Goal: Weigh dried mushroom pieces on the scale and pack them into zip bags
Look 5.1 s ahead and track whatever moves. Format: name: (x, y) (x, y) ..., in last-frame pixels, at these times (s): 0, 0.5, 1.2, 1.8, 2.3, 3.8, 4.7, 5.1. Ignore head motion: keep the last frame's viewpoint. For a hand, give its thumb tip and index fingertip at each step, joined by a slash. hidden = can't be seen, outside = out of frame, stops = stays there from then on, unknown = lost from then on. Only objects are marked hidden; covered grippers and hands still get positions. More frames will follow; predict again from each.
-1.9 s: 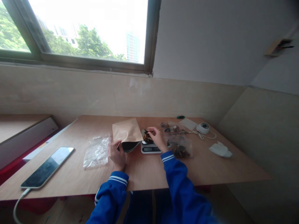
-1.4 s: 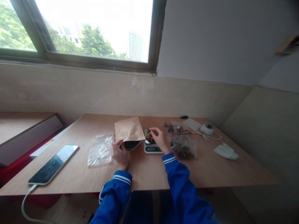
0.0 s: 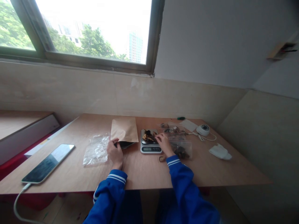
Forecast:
clear zip bag with red seal: hidden hidden hidden (97, 148) (98, 147) (133, 136) (132, 142) (132, 142)
small dried mushroom sliver: (155, 137) (160, 142) (168, 157) (171, 158) stops
dark dried mushroom piece: hidden hidden hidden hidden hidden (143, 142) (135, 153) hidden
left hand: (117, 142)/(117, 140) (118, 142)/(117, 140) (114, 150)/(115, 143) (109, 151)/(107, 148) (103, 152)/(102, 151) (134, 141)/(134, 142) (129, 146)/(130, 148) unknown
right hand: (156, 137)/(155, 137) (162, 143)/(160, 143) (170, 157)/(167, 156) (172, 157)/(168, 156) (171, 157)/(168, 156) (145, 147)/(144, 144) (151, 140)/(151, 132) (155, 138)/(150, 134)

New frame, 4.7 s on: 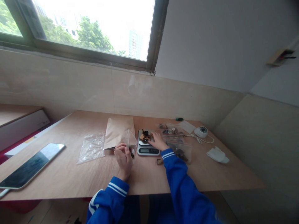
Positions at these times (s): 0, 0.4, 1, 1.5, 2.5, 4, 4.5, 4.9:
bunch of tan dried mushroom pieces: (146, 138) (147, 138) (141, 139) (136, 145) hidden hidden hidden hidden
dark dried mushroom cap: (146, 133) (146, 133) (146, 133) (146, 133) (146, 133) (143, 134) (146, 138) (135, 152)
right hand: (149, 141)/(149, 132) (153, 139)/(148, 135) (143, 140)/(141, 136) (133, 146)/(134, 138) (146, 137)/(147, 134) (144, 136)/(141, 132) (149, 139)/(147, 138) (142, 146)/(137, 144)

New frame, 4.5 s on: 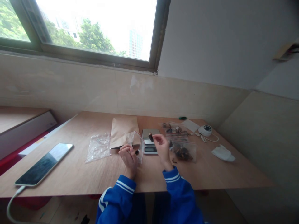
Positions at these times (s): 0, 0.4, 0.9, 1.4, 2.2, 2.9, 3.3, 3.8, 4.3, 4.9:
clear zip bag with red seal: (135, 146) (136, 147) (141, 149) (150, 154) (149, 160) (150, 160) (147, 163) (144, 161) (143, 161) (140, 162)
dark dried mushroom cap: (151, 137) (141, 151) hidden hidden hidden hidden hidden hidden hidden hidden
left hand: (131, 149)/(132, 151) (129, 149)/(130, 151) (136, 155)/(136, 157) (135, 149)/(137, 148) (136, 147)/(135, 148) (139, 152)/(139, 150) (137, 155)/(139, 152) (134, 154)/(134, 152) (136, 153)/(134, 151) (135, 155)/(134, 153)
right hand: (154, 138)/(152, 137) (147, 145)/(143, 143) (150, 156)/(153, 146) (164, 148)/(159, 144) (163, 152)/(160, 151) (162, 153)/(161, 147) (142, 153)/(142, 152) (140, 153)/(141, 153) (141, 154)/(141, 152) (138, 153)/(137, 155)

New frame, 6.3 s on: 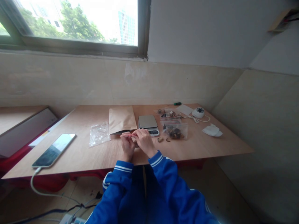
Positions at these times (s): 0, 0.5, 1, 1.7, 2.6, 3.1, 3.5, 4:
clear zip bag with red seal: (135, 142) (139, 140) (139, 142) (141, 142) (178, 134) (178, 131) (176, 125) (174, 125)
left hand: (130, 135)/(129, 137) (134, 135)/(132, 132) (133, 136)/(136, 134) (127, 135)/(130, 134) (134, 136)/(137, 139) (134, 135)/(137, 139) (135, 134)/(138, 139) (126, 134)/(129, 134)
right hand: (134, 135)/(134, 136) (140, 134)/(139, 137) (138, 133)/(138, 135) (146, 136)/(143, 138) (187, 125)/(185, 127) (180, 137)/(185, 132) (173, 120)/(175, 120) (161, 141)/(161, 134)

